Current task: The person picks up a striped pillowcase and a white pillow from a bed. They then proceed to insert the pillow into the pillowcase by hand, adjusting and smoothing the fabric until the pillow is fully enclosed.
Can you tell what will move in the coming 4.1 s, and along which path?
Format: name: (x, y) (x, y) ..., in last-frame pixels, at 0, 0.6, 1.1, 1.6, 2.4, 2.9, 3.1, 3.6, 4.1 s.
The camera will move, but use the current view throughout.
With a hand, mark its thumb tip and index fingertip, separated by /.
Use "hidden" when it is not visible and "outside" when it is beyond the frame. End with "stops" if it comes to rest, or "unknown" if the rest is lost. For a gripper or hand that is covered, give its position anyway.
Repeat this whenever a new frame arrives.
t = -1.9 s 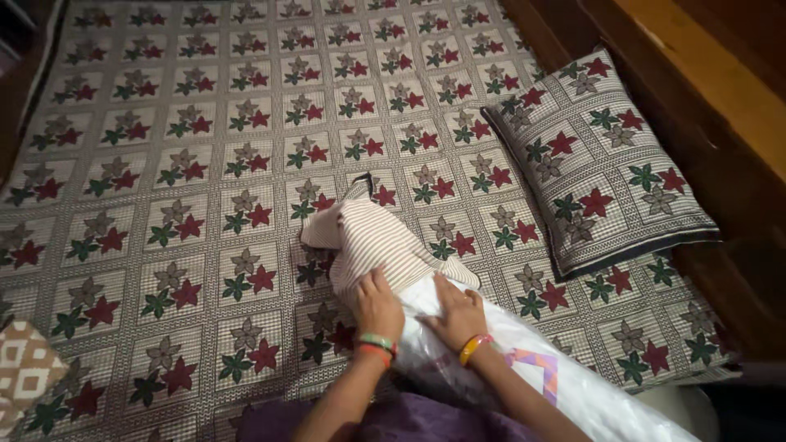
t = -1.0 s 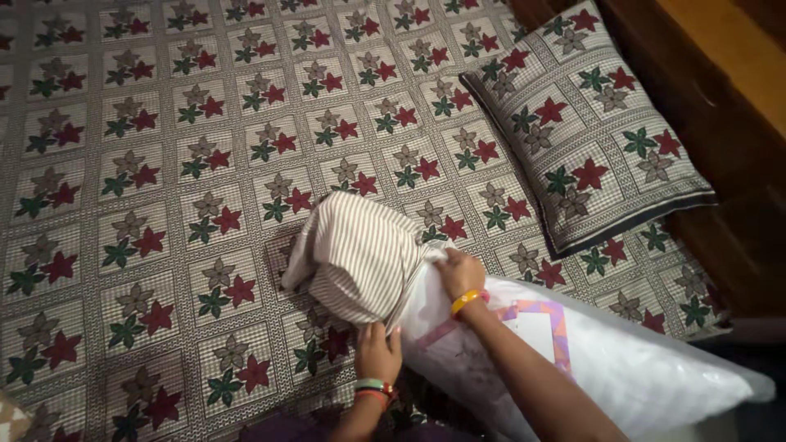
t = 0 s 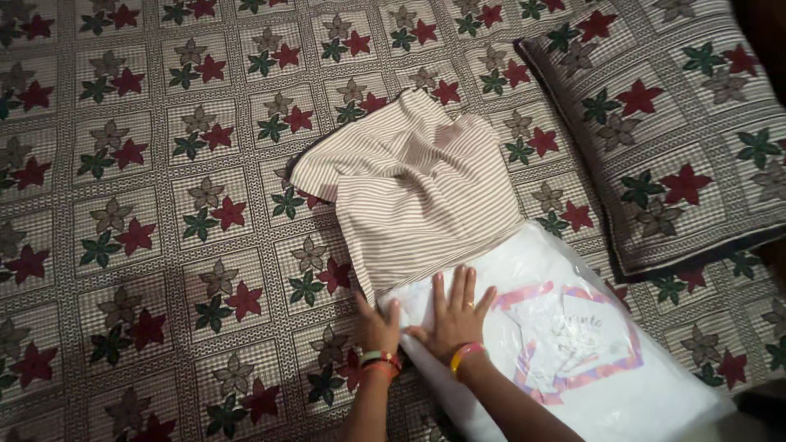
striped and floral pillowcase: (418, 196) (424, 191) (428, 214) (402, 197) (376, 191) (382, 184) (391, 187) (386, 206) (402, 218)
white plastic-wrapped pillow: (540, 338) (541, 325) (458, 365) (431, 373) (409, 361) (411, 360) (421, 367) (423, 358) (435, 353)
left hand: (398, 297)/(362, 292) (396, 292)/(394, 294) (458, 360)/(455, 358) (376, 334)/(368, 326) (354, 338)/(358, 350) (338, 339)/(338, 335) (347, 336)/(342, 319) (352, 344)/(355, 331) (374, 339)/(374, 329)
right hand: (410, 327)/(443, 272) (439, 278)/(443, 264) (474, 235)/(471, 230) (403, 311)/(408, 279) (403, 272)/(414, 259) (424, 330)/(421, 323) (419, 277)/(420, 261) (411, 239)/(409, 225) (463, 237)/(459, 225)

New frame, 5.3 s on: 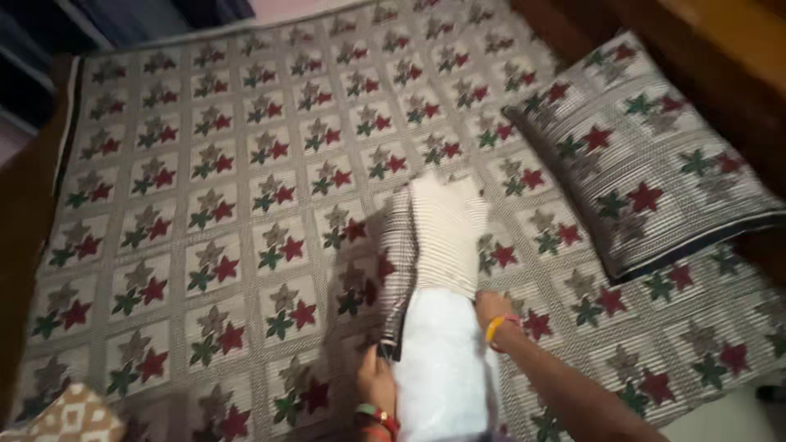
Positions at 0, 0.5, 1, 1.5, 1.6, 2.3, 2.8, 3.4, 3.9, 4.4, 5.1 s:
striped and floral pillowcase: (432, 246) (381, 160) (348, 270) (341, 278) (342, 284) (340, 268) (337, 269) (360, 303) (317, 318) (393, 249) (406, 224)
white plastic-wrapped pillow: (442, 350) (486, 258) (479, 297) (474, 298) (482, 298) (475, 298) (487, 319) (520, 377) (509, 382) (534, 364) (543, 357)
left hand: (380, 354)/(378, 341) (405, 292)/(406, 290) (407, 359)/(386, 347) (397, 369)/(390, 367) (419, 389)/(414, 385) (416, 268)/(407, 242) (400, 271)/(390, 268) (445, 340)/(436, 334) (435, 311)/(413, 317) (493, 291)/(476, 296) (561, 305)/(543, 310)
right hand: (480, 302)/(481, 306) (454, 196)/(460, 178) (439, 348)/(442, 304) (412, 361)/(398, 327) (417, 358)/(412, 339) (421, 231)/(427, 208) (410, 289)/(419, 259) (422, 356)/(430, 347) (409, 374)/(405, 354) (420, 329)/(419, 308) (462, 325)/(460, 311)

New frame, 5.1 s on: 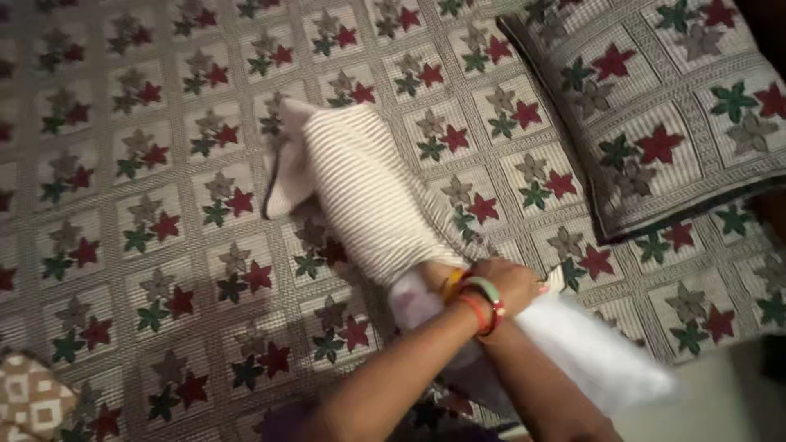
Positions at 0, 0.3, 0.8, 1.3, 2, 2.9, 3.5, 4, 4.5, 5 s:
striped and floral pillowcase: (375, 194) (421, 159) (422, 159) (418, 153) (406, 162) (417, 194) (424, 173) (425, 26) (423, 199) (408, 176)
white plastic-wrapped pillow: (522, 325) (527, 271) (526, 261) (488, 264) (444, 274) (472, 308) (471, 312) (474, 270) (514, 379) (491, 300)
left hand: (545, 289)/(525, 291) (441, 252)/(436, 237) (407, 250)/(384, 246) (416, 232)/(414, 234) (373, 273)/(377, 274) (465, 281)/(423, 251) (452, 240)/(452, 232) (461, 173)/(439, 115) (543, 383)/(544, 371) (401, 314)/(395, 296)
right hand: (440, 293)/(439, 277) (515, 219)/(519, 203) (456, 247)/(478, 226) (463, 240)/(472, 213) (422, 235)/(448, 208) (470, 231)/(477, 202) (465, 235)/(475, 229) (501, 140)/(503, 117) (516, 190)/(504, 187) (441, 203)/(450, 189)

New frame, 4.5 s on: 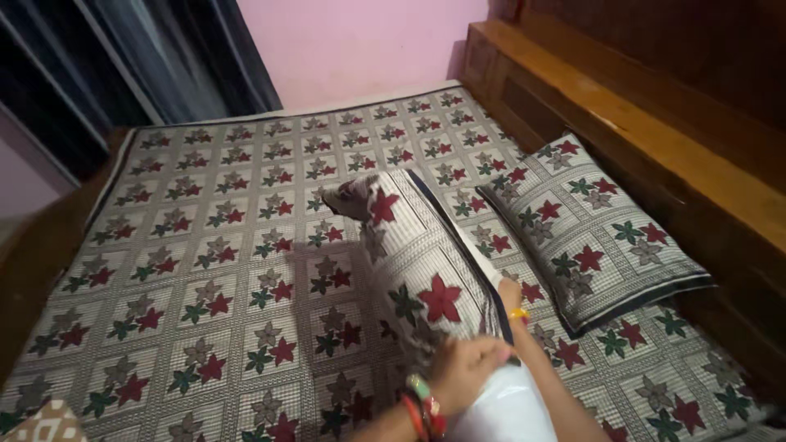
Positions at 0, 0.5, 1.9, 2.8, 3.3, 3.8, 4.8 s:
striped and floral pillowcase: (427, 264) (416, 263) (406, 300) (402, 289) (390, 325) (403, 293) (350, 315)
white plastic-wrapped pillow: (501, 405) (480, 360) (473, 409) (486, 417) (476, 425) (468, 423) outside
left hand: (507, 350)/(510, 353) (409, 369)/(405, 352) (368, 299)/(361, 284) (432, 367)/(422, 332) (366, 428)/(361, 427) (430, 336)/(437, 311) (420, 361)/(418, 358)
right hand: (490, 274)/(482, 275) (439, 286)/(445, 278) (411, 410)/(438, 389) (435, 396)/(445, 364) (478, 378)/(506, 363) (443, 371)/(456, 359) (379, 423)/(387, 409)

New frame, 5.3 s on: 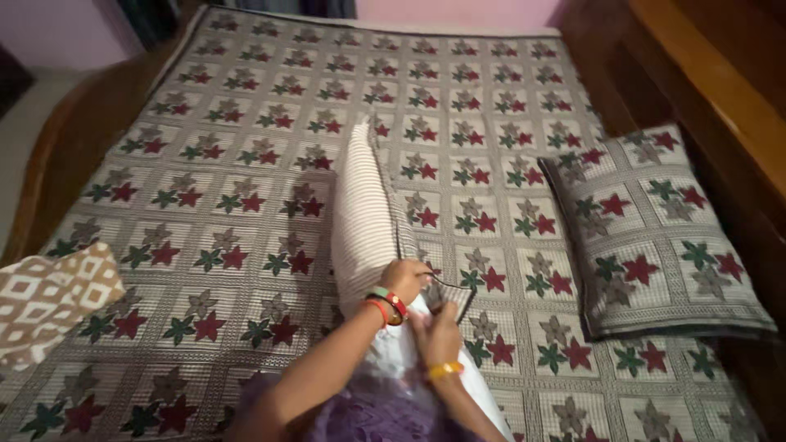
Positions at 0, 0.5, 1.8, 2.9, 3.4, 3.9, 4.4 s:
striped and floral pillowcase: (371, 227) (442, 183) (421, 214) (440, 205) (449, 184) (399, 228) (409, 131)
white plastic-wrapped pillow: (405, 350) (414, 313) (420, 312) (440, 287) (500, 282) (461, 322) (464, 289)
left hand: (432, 277)/(433, 274) (473, 296)/(476, 292) (339, 274)/(334, 277) (407, 250)/(393, 253) (500, 224)/(492, 216) (467, 274)/(466, 260) (509, 202)/(500, 206)
right hand: (412, 314)/(432, 303) (453, 273)/(462, 276) (467, 265)/(470, 255) (436, 250)/(444, 233) (506, 227)/(495, 225) (467, 221)/(459, 219) (457, 222)/(453, 220)

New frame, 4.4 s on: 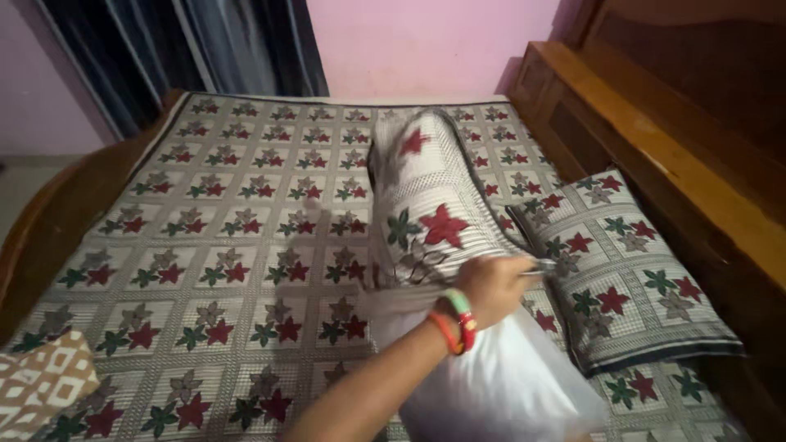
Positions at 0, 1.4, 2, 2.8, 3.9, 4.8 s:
striped and floral pillowcase: (436, 209) (419, 315) (421, 324) (393, 313) (375, 320) (371, 328)
white plastic-wrapped pillow: (485, 356) (509, 437) outside outside (504, 402) (481, 396)
left hand: (537, 274)/(527, 277) (436, 420)/(431, 403) (424, 433)/(419, 422) (454, 380)/(456, 361) (474, 349)/(454, 347) outside/(407, 441)
right hand: (472, 287)/(467, 285) (443, 439)/(447, 408) (503, 393)/(542, 372) (417, 419)/(427, 417) (417, 352)/(423, 343) (438, 440)/(438, 402)

